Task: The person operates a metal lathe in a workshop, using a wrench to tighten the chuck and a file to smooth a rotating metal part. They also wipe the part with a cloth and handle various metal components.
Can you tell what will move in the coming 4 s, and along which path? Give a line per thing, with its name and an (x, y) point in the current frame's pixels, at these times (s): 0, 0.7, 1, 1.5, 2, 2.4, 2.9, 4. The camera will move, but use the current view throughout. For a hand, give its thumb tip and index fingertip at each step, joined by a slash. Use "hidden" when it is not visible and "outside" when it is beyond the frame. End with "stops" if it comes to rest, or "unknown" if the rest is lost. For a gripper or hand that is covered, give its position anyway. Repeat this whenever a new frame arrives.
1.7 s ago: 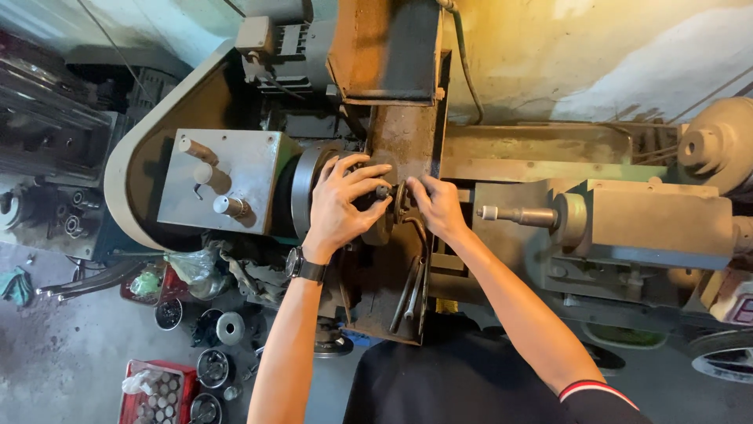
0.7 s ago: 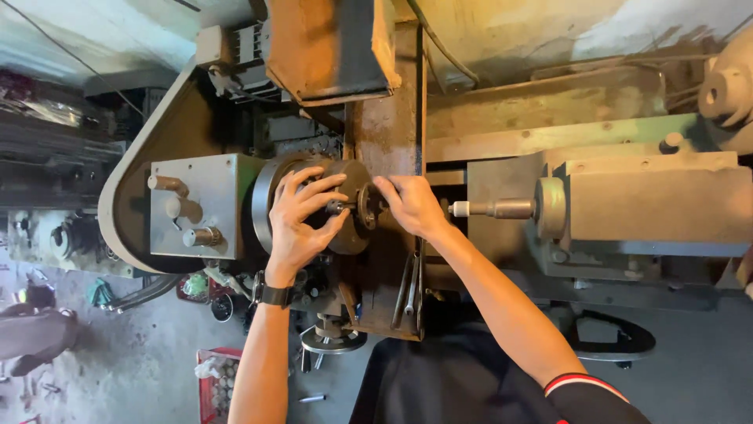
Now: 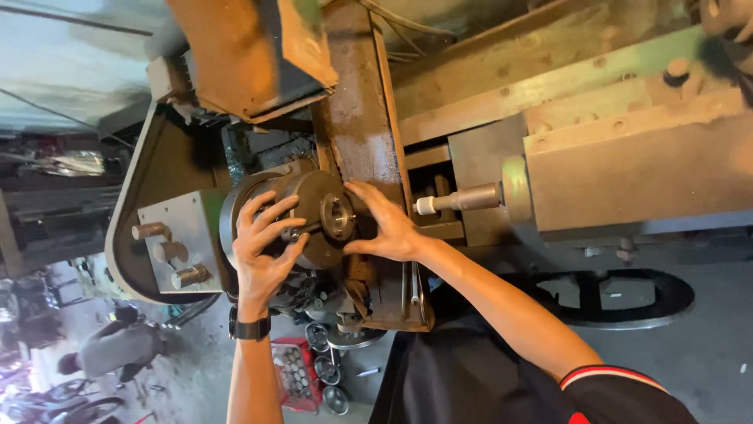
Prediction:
metal connecting rod with ring end: (334, 219) (346, 214) (346, 213) (343, 213) (344, 215) (351, 203) (349, 206) hidden
left hand: (304, 237)/(301, 222) (316, 237)/(313, 217) (315, 238)/(312, 218) (316, 233)/(311, 218) (323, 235)/(304, 206) (359, 236)/(354, 228) (367, 240)/(362, 224) (399, 189)/(390, 177)
right hand: (346, 249)/(346, 184) (343, 248)/(346, 184) (343, 247)/(344, 184) (342, 249)/(343, 186) (344, 250)/(345, 187) (356, 238)/(355, 189) (356, 234)/(358, 186) (375, 231)/(373, 203)

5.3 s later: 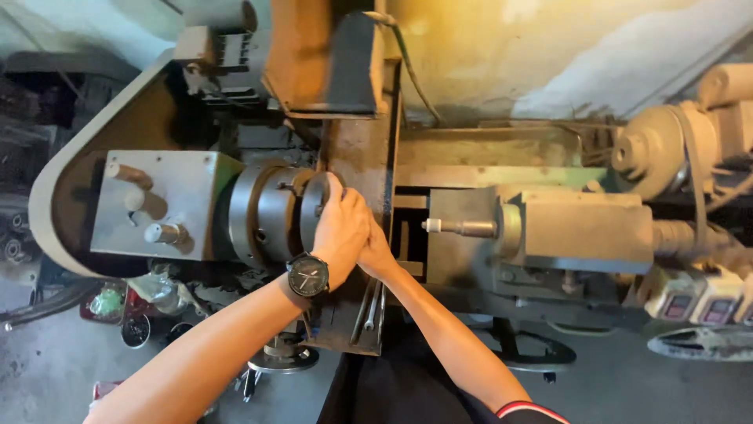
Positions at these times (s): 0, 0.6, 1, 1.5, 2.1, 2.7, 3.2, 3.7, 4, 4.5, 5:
silver wrench: (373, 307) (373, 307) (373, 307) hidden hidden (366, 250) (345, 231) (357, 235) (372, 245) (351, 236) (370, 237)
left hand: (352, 233)/(355, 209) (352, 238)/(357, 205) (356, 233)/(357, 206) (254, 168)/(241, 157) (259, 169)/(253, 164) (262, 175)/(254, 172) (272, 169)/(238, 163) (258, 192)/(241, 181) (254, 248)/(220, 232) (258, 188)/(238, 176) (251, 232)/(219, 214)
right hand: (339, 239)/(348, 208) (364, 216)/(365, 221) (352, 225)/(353, 220) (364, 297)/(364, 278) (349, 298)/(365, 280) (361, 267)/(366, 242) (350, 255)/(353, 228) (351, 262)/(363, 251) (368, 259)/(373, 235) (351, 255)/(355, 230) (366, 251)/(373, 228)

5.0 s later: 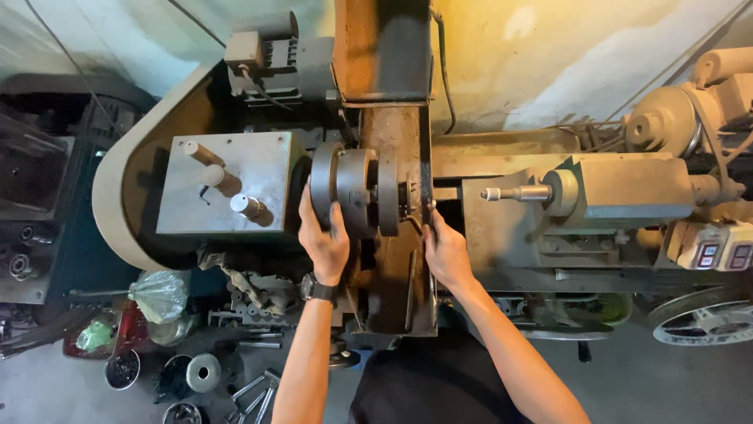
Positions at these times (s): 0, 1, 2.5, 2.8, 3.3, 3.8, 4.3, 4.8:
round steel lathe chuck: (355, 191) (359, 188) (333, 196) (360, 185) (371, 184) (346, 190) (357, 185) (355, 190)
silver wrench: (431, 213) (423, 254) (503, 260) (503, 260) (503, 260) (503, 260) (503, 260) hidden
dark steel bar: (409, 291) (409, 291) (475, 229) (479, 226) (506, 184) (443, 91) (495, 100) (497, 113)
left hand: (334, 203)/(308, 184) (338, 168)/(318, 153) (331, 261)/(313, 250) (323, 187)/(308, 171) (349, 196)/(309, 177) (340, 134)/(318, 136) (342, 151)/(320, 150) (329, 239)/(305, 227)
right hand: (425, 229)/(429, 207) (420, 238)/(435, 236) (466, 235)/(457, 231) (470, 231)/(462, 227) (497, 186)/(488, 184) (431, 92)/(432, 97) (484, 93)/(476, 103) (487, 106)/(478, 117)

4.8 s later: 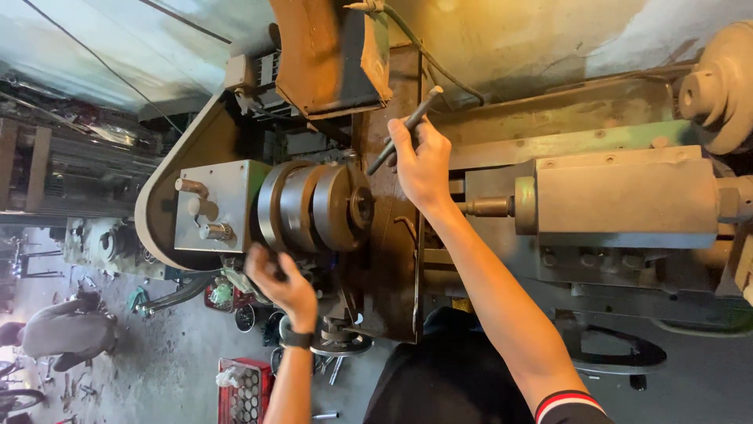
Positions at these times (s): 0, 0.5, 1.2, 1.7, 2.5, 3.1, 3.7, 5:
round steel lathe chuck: (311, 207) (312, 207) (309, 210) (310, 206) (318, 205) (311, 202) (316, 208) (339, 194)
dark steel bar: (405, 130) (353, 120) (345, 120) (379, 122) (379, 118) (356, 114) (396, 115) (394, 282)
left hand: (283, 255)/(256, 248) (289, 163)/(283, 163) (292, 159)/(278, 166) (305, 261)/(280, 251) (299, 159)/(285, 166) (279, 190)/(270, 186) (288, 253)/(268, 244) (301, 153)/(291, 166)
right hand: (394, 123)/(394, 133) (341, 121)/(353, 129) (336, 125)/(347, 132) (367, 116)/(375, 125) (367, 114)/(374, 126) (347, 105)/(352, 115) (384, 108)/(386, 120) (406, 277)/(410, 262)

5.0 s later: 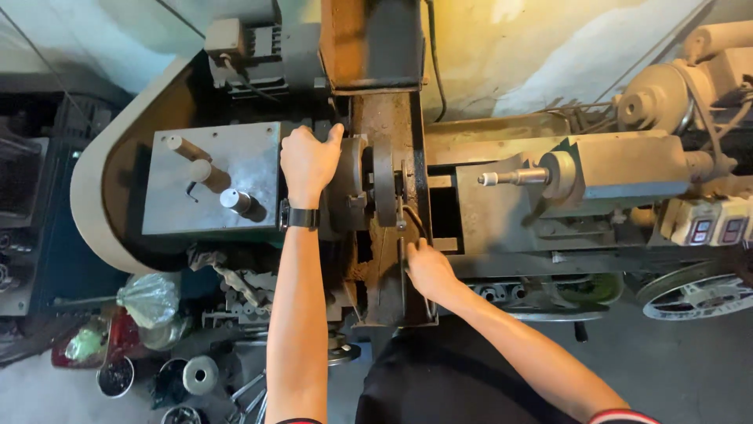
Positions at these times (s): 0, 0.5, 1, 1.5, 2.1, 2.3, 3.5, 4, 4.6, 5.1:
silver wrench: hidden (424, 246) (413, 200) (413, 204) (410, 201) (410, 204) (411, 202) (423, 235) (408, 255) (408, 255)
dirty beige cloth: (239, 280) (239, 280) (239, 280) (239, 280) (239, 280) (239, 280) (239, 280) (239, 280) (273, 318) (230, 357)
left hand: (340, 127)/(313, 144) (334, 134)/(313, 142) (333, 137)/(310, 138) (330, 139)/(307, 138) (326, 190)/(300, 171) (329, 168)/(298, 151) (329, 169)/(304, 153) (336, 202)/(315, 186) (274, 347)/(263, 343) (273, 341)/(240, 353)
right hand: (411, 271)/(415, 256) (429, 223)/(429, 214) (413, 204)/(412, 193) (418, 203)/(417, 195) (413, 202)/(410, 193) (410, 206)/(408, 198) (413, 204)/(409, 198) (429, 218)/(430, 211) (306, 299)/(292, 303) (253, 351)/(241, 341)

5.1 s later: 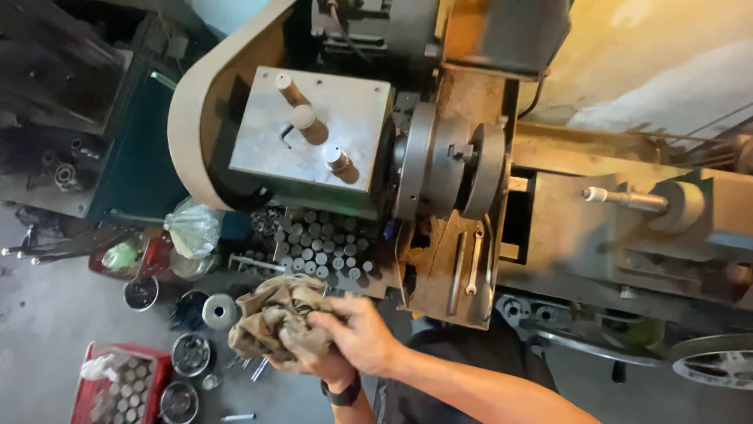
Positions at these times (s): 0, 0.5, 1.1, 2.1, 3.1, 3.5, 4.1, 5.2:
dirty beige cloth: (282, 320) (316, 246) hidden (319, 237) stops
thin flat abrasive file: hidden hidden hidden hidden (557, 316) (519, 300) (475, 244) (507, 231)
left hand: (318, 312)/(286, 317) (328, 250)/(292, 242) (497, 301)/(506, 282) (585, 369)/(581, 353) (554, 311)/(550, 322) (514, 301)/(514, 304) (432, 276)/(424, 275) (375, 199)/(363, 191)
right hand: (313, 322)/(301, 309) (408, 296)/(410, 284) (708, 307)/outside (680, 265)/(682, 262) (561, 299)/(548, 291) (519, 282)/(506, 279) (475, 252)/(482, 255) (505, 220)/(493, 220)

